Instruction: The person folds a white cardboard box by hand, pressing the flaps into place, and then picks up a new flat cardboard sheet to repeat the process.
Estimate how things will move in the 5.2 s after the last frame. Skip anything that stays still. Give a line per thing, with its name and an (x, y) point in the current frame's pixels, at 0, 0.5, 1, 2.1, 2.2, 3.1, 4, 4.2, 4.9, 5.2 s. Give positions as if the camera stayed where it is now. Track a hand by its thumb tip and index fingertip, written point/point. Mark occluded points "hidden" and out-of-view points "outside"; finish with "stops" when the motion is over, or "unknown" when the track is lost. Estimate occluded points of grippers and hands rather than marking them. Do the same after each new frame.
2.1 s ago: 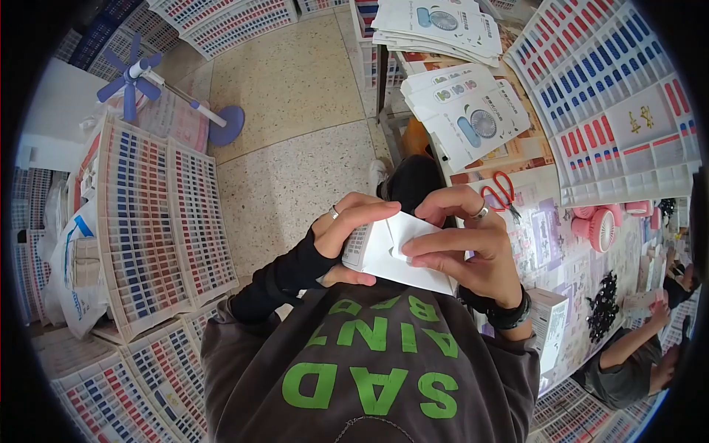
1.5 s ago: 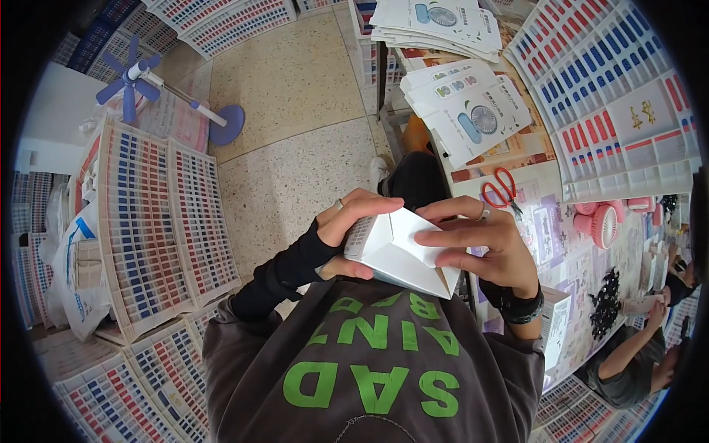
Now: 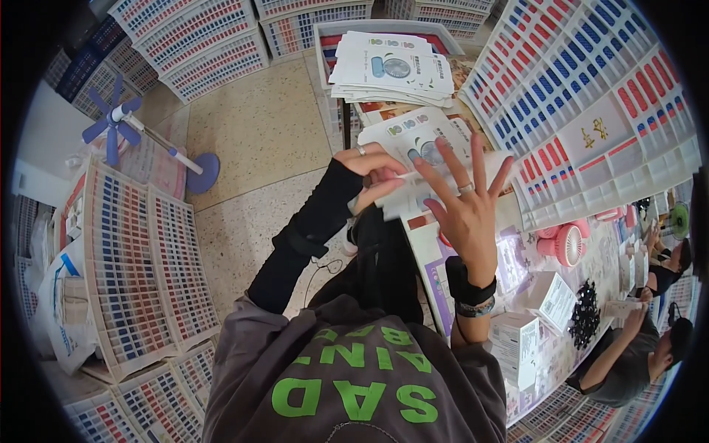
white cardboard fan box: (449, 179) (408, 242) (412, 265) (398, 253) (398, 253) (411, 271) (382, 271) (374, 281) (369, 287) (370, 288)
left hand: (396, 181)/(399, 170) (370, 292)/(373, 215) (389, 264)/(396, 223) (377, 245)/(342, 213) (363, 232)/(338, 220) (402, 300)/(393, 267) (381, 290)/(368, 258) (373, 296)/(355, 253) (368, 310)/(353, 257) (367, 308)/(358, 256)
right hand: (440, 196)/(436, 165) (463, 216)/(479, 187) (395, 288)/(444, 245) (440, 269)/(515, 234) (431, 311)/(472, 292) (488, 267)/(500, 214) (407, 253)/(394, 224) (404, 304)/(396, 259) (394, 308)/(379, 280) (393, 307)/(378, 278)

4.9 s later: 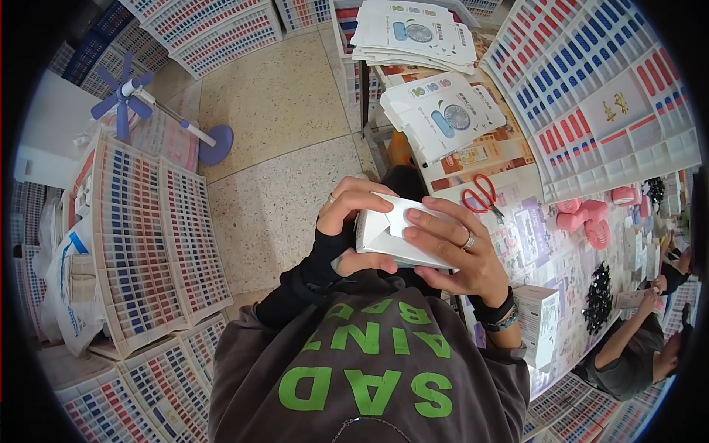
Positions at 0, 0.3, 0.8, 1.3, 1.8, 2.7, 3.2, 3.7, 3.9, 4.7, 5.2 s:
white cardboard fan box: (404, 234) (404, 236) (410, 246) (424, 247) (429, 258) (418, 251) (420, 257) (423, 256) (422, 252) (420, 247) (413, 252)
left hand: (398, 265)/(385, 206) (396, 264)/(389, 207) (398, 254)/(395, 209) (402, 295)/(406, 216) (410, 311)/(415, 229) (404, 281)/(415, 226) (398, 282)/(402, 244) (390, 294)/(401, 180) (399, 301)/(401, 173) (405, 296)/(401, 205) (383, 305)/(398, 231)
right hand: (422, 267)/(411, 233) (421, 267)/(408, 232) (421, 279)/(419, 229) (430, 286)/(441, 238) (430, 291)/(441, 230) (412, 272)/(430, 243) (407, 278)/(443, 246) (412, 284)/(425, 235) (412, 280)/(414, 251) (404, 290)/(430, 255) (406, 280)/(423, 250)

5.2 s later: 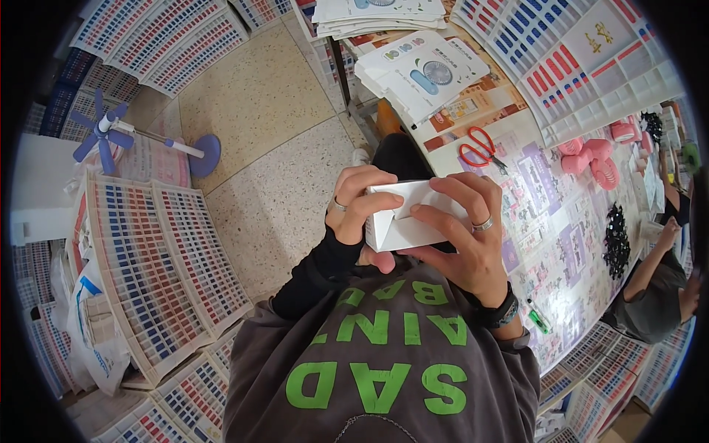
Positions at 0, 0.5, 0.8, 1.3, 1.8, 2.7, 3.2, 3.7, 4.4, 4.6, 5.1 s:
white cardboard fan box: (414, 216) (418, 219) (569, 198) (626, 238) (618, 233) stops
white cardboard fan box: (432, 74) (432, 74) (432, 74) (434, 80) (431, 87) (446, 172) (424, 222) (422, 195) (441, 172) (447, 169) (429, 187)
left hand: (393, 279)/(395, 196) (400, 273)/(395, 175) (409, 161)/(373, 86) (393, 86)/(367, 65) (399, 82)/(392, 61) (410, 205)/(435, 174) (396, 176)/(379, 154) (323, 185)/(334, 159) (431, 187)/(376, 150) (429, 200)/(390, 155) (442, 222)/(442, 196)
right hand: (415, 248)/(425, 212) (417, 258)/(432, 186) (579, 252)/(621, 239) (617, 209)/(626, 215) (441, 92)/(410, 33) (435, 197)/(488, 114) (488, 259)/(477, 185) (457, 217)/(453, 199) (502, 177)/(486, 109) (484, 196)/(524, 169) (440, 202)/(436, 179)

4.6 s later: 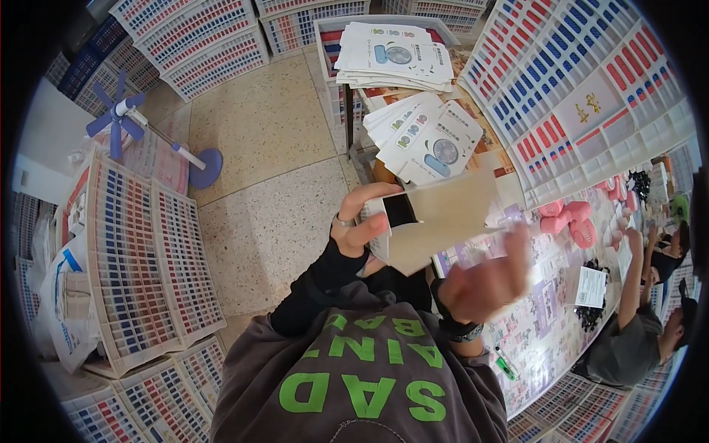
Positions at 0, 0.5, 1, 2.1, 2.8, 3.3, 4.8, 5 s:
white cardboard fan box: (430, 223) (413, 235) (410, 252) (398, 272) (387, 281) (394, 271) (411, 263) (408, 270)
left hand: (412, 247)/(384, 206) (421, 267)/(422, 244) (397, 266)/(385, 232) (383, 288)/(381, 244) (379, 298)/(363, 256) (373, 291)/(361, 226) (384, 294)/(385, 217) (391, 313)/(395, 240)
right hand: (456, 247)/(491, 227) (420, 249)/(420, 230) (461, 219)/(430, 197) (434, 265)/(406, 232) (421, 332)/(400, 268) (416, 298)/(409, 261) (422, 307)/(429, 237) (412, 302)/(423, 236)

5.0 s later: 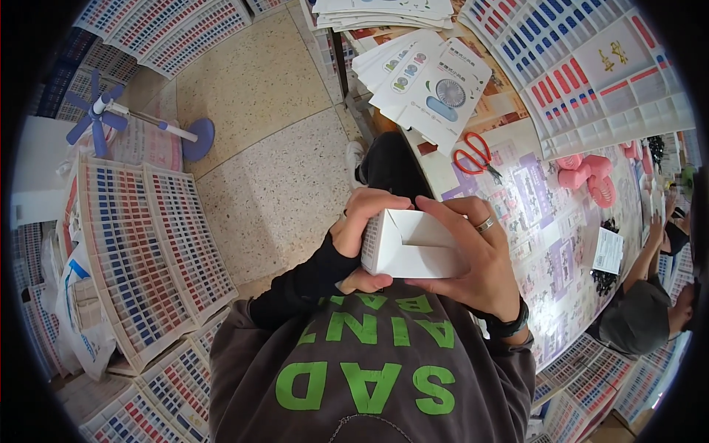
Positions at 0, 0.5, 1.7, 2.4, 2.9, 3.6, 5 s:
white cardboard fan box: (412, 244) (416, 242) (411, 208) (394, 282) (381, 245) (611, 256) (648, 244)
stack of flat box sheets: (427, 85) (427, 85) (427, 85) (427, 85) (427, 85) (427, 85) (494, 199)
left hand: (393, 295)/(395, 205) (390, 283)/(394, 231) (358, 272)/(287, 138) (369, 270)/(394, 268) (377, 259)/(409, 244) (386, 81)/(354, 56) (466, 236)/(452, 217)
right hand: (419, 277)/(429, 201) (408, 280)/(430, 231) (427, 263)/(444, 211) (438, 255)/(415, 242) (407, 251)/(407, 187) (604, 271)/(600, 284) (571, 292)/(576, 291)

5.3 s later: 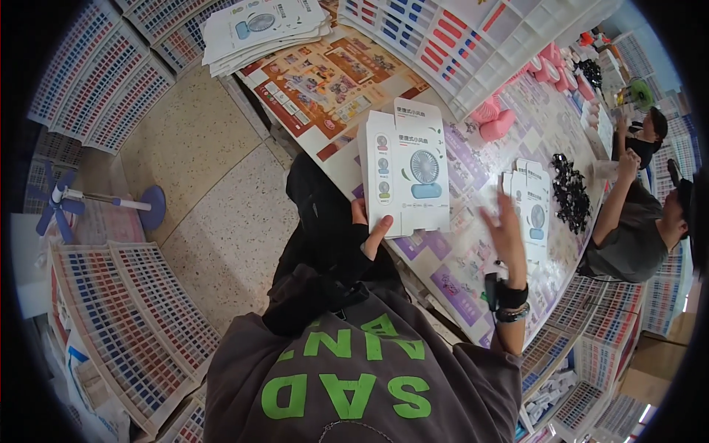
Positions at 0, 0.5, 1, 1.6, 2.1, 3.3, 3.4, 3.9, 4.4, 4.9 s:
stack of flat box sheets: (405, 172) (384, 156) (340, 90) (310, 93) stops
white cardboard fan box: (411, 168) (433, 164) (394, 160) (302, 246) (302, 294) (315, 187) (310, 179) (296, 204) (314, 210) (313, 227)
left hand: (391, 216)/(373, 200) (370, 191)/(368, 177) (323, 144)/(304, 116) (246, 186)/(275, 180) (298, 276)/(307, 194) (298, 232)/(227, 151) (323, 236)/(229, 160) (317, 227)/(292, 209) (316, 255)/(288, 221) (316, 266)/(293, 229)
right hand: (479, 212)/(499, 189) (461, 184)/(465, 176) (438, 174)/(443, 148) (315, 278)/(306, 233) (298, 330)/(282, 272) (340, 212)/(349, 185) (322, 205)/(353, 152) (295, 220)/(316, 219) (390, 177)/(448, 126) (332, 204)/(313, 187)

